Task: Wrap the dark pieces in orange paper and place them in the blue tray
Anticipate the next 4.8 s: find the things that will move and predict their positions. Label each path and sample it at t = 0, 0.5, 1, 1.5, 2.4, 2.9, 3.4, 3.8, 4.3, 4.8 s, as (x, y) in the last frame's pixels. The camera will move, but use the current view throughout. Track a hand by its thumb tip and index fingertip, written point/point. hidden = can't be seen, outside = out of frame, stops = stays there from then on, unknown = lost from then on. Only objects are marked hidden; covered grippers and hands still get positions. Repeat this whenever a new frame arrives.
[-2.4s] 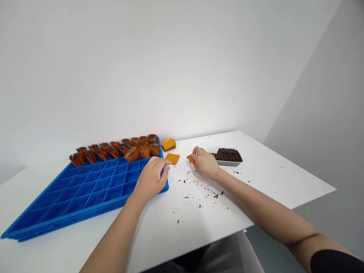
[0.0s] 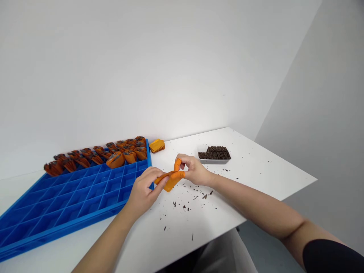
left hand: (167, 178)/(169, 175) (169, 180)/(174, 178) (167, 181)/(167, 183) (162, 180)/(168, 181) (162, 180)/(168, 182) (164, 180)/(167, 184) (165, 181)/(170, 182) (164, 182)/(169, 184) (170, 178)/(165, 182) (176, 184)/(166, 179)
right hand: (171, 174)/(178, 171) (173, 183)/(174, 179) (179, 177)/(177, 168) (215, 136)/(221, 145) (206, 150)/(217, 150) (218, 136)/(225, 143) (218, 139)/(222, 145) (216, 139)/(223, 146) (216, 147)/(221, 148) (195, 141)/(196, 143)

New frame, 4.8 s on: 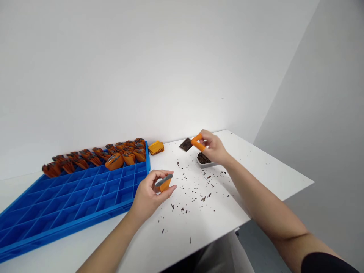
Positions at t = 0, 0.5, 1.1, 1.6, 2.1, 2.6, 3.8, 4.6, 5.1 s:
orange paper pouch: (164, 183) (165, 184) (163, 184) (163, 183) (162, 182) (160, 181) (115, 157) (99, 164) (97, 170)
dark square piece: (186, 145) (170, 172) (164, 178) (166, 179) hidden hidden hidden hidden hidden
left hand: (174, 185)/(165, 180) (175, 186)/(169, 177) (173, 183)/(168, 176) (167, 186)/(171, 177) (166, 185)/(169, 182) (163, 183)/(166, 179) (156, 181)/(157, 179) (158, 185)/(159, 186) (157, 186)/(159, 184)
right hand: (193, 143)/(195, 144) (176, 167)/(176, 169) (171, 180)/(174, 176) (169, 186)/(174, 179) (169, 185)/(170, 179) (167, 185)/(171, 180) (129, 149)/(125, 153) (104, 161)/(102, 162) (102, 162)/(100, 165)

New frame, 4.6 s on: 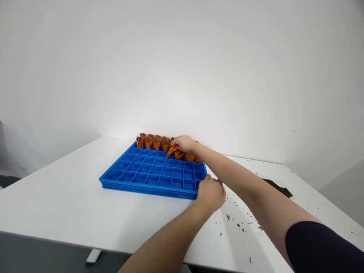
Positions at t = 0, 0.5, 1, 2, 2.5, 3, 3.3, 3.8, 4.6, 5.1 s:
blue compartment tray: (156, 169) (156, 169) (156, 169) (156, 169) (155, 177) (153, 185) (158, 191) (168, 191) (166, 181) (165, 179)
left hand: (224, 188)/(220, 189) (222, 188)/(220, 187) (223, 187)/(221, 183) (214, 165)/(212, 171) unknown
right hand: (177, 148)/(175, 148) (176, 149)/(173, 150) (176, 152)/(173, 150) (287, 209)/(269, 204) (280, 211)/(264, 209) (279, 216)/(269, 224) (276, 219)/(273, 229) (275, 216)/(274, 229) (272, 215)/(272, 226) (289, 194)/(295, 203)

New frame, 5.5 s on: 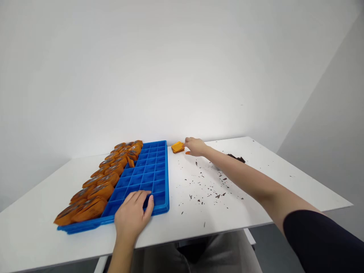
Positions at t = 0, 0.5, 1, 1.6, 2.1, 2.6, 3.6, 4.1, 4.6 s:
orange paper pouch: hidden (174, 148) (176, 146) (184, 168) (191, 156) (187, 160) (185, 161) (185, 161) (188, 164)
orange paper pouch: hidden hidden hidden (181, 176) (195, 171) stops
orange paper pouch: hidden hidden hidden (174, 176) (183, 173) stops
left hand: (150, 197)/(150, 194) (148, 199)/(150, 193) (149, 200)/(150, 193) (174, 177)/(170, 164) (187, 161)/(188, 151) (190, 163)/(193, 162) (191, 162)/(186, 161) (192, 162)/(187, 158) (194, 165)/(190, 160)
right hand: (188, 154)/(185, 149) (178, 153)/(178, 153) (182, 143)/(179, 143) (191, 162)/(192, 163) (195, 156)/(196, 156) (195, 160)/(197, 161) (231, 149)/(237, 156) (231, 150)/(235, 153) (220, 140)/(222, 142)

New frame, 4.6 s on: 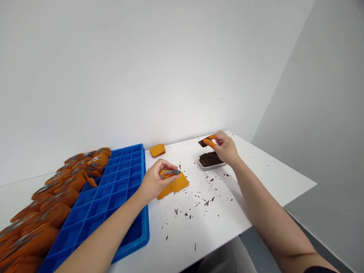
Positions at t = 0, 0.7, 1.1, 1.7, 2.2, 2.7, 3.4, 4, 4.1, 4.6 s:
orange paper pouch: (170, 174) (170, 172) (171, 173) (170, 173) (169, 174) (169, 173) (170, 174) (170, 174) (171, 176) (158, 170)
dark square piece: (203, 143) (178, 164) (181, 161) (176, 167) (172, 167) hidden hidden hidden hidden hidden
left hand: (178, 174)/(173, 168) (179, 175)/(174, 172) (180, 176)/(176, 170) (177, 176)/(173, 170) (174, 176)/(172, 170) (173, 175)/(172, 170) (176, 174)/(173, 174) (177, 179)/(168, 162) (174, 187)/(167, 160) (125, 229)/(122, 216)
right hand: (204, 140)/(207, 142) (181, 161)/(191, 166) (184, 159)/(193, 164) (177, 174)/(181, 167) (175, 179)/(178, 171) (177, 173)/(182, 173) (176, 173)/(181, 168) (176, 175)/(178, 173) (177, 174)/(180, 173) (166, 165)/(169, 166)

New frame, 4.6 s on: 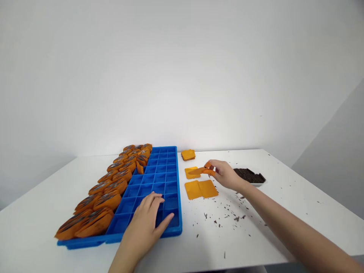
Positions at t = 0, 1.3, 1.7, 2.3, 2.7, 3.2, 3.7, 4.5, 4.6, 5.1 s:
orange paper pouch: (197, 171) (146, 153) (145, 153) hidden hidden hidden hidden hidden hidden hidden
orange paper pouch: (208, 189) (208, 189) (208, 189) (208, 189) (208, 189) (209, 187) (212, 177) (212, 183) (211, 183) (208, 180)
right hand: (205, 169)/(206, 171) (148, 151)/(147, 154) (147, 154)/(146, 153) (196, 154)/(196, 154) (217, 167)/(221, 170) (218, 171)/(221, 176) (216, 183)/(217, 177) (213, 185)/(217, 184) (212, 185)/(216, 183) (228, 163)/(228, 159)

